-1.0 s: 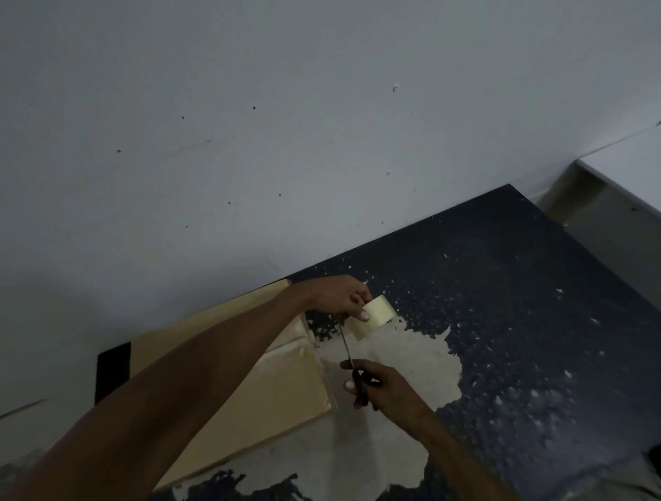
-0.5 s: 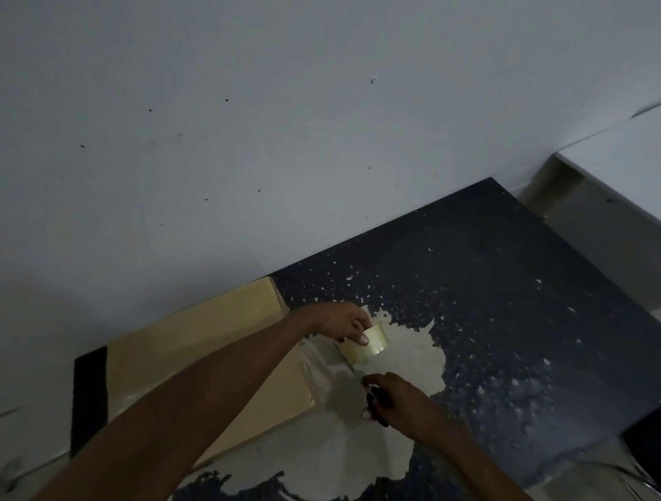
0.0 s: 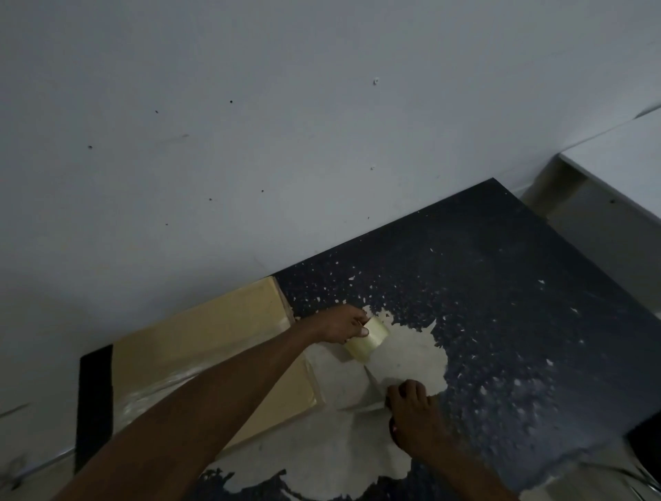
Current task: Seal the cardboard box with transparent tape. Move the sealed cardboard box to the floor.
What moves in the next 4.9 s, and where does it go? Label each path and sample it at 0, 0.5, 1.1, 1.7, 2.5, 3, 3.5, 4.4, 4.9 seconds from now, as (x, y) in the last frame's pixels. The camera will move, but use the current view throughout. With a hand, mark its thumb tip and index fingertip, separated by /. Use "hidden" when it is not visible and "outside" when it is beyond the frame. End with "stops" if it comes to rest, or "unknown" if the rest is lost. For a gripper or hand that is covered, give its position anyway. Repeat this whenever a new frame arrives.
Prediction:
brown cardboard box: (215, 370) (215, 370) (215, 370) (215, 370) (215, 370) (215, 370) (216, 382) (154, 441) outside
left hand: (366, 332)/(367, 325) (323, 279)/(335, 276) (280, 385)/(259, 349) (239, 400)/(224, 367) (160, 427)/(149, 393) (147, 431)/(132, 416) (127, 428)/(103, 407) outside/(28, 479) outside
right hand: (406, 454)/(403, 423) (322, 359)/(329, 329) (286, 366)/(289, 330) (289, 337)/(296, 316) (349, 341)/(365, 314) (254, 376)/(265, 342) (270, 353)/(292, 322) (202, 405)/(226, 381) (120, 434)/(126, 434)

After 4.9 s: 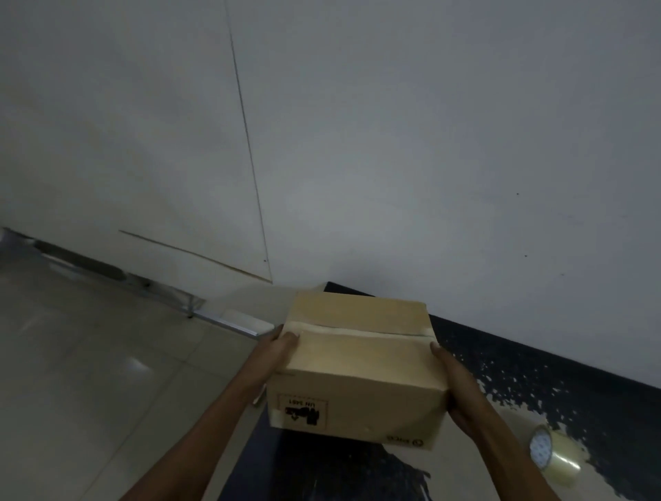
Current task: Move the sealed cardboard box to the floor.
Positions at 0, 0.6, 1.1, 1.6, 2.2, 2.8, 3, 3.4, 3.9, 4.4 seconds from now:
brown cardboard box: (359, 367) (221, 327) (59, 291) outside outside outside outside outside outside (30, 276)
left hand: (295, 333)/(302, 330) (152, 312)/(162, 301) outside/(7, 278) outside outside outside outside outside outside outside/(23, 270)
right hand: (430, 345)/(421, 347) (284, 305)/(286, 292) (119, 278)/(117, 271) (54, 242)/(68, 224) outside outside outside outside (11, 263)/(29, 258) (43, 284)/(58, 277)

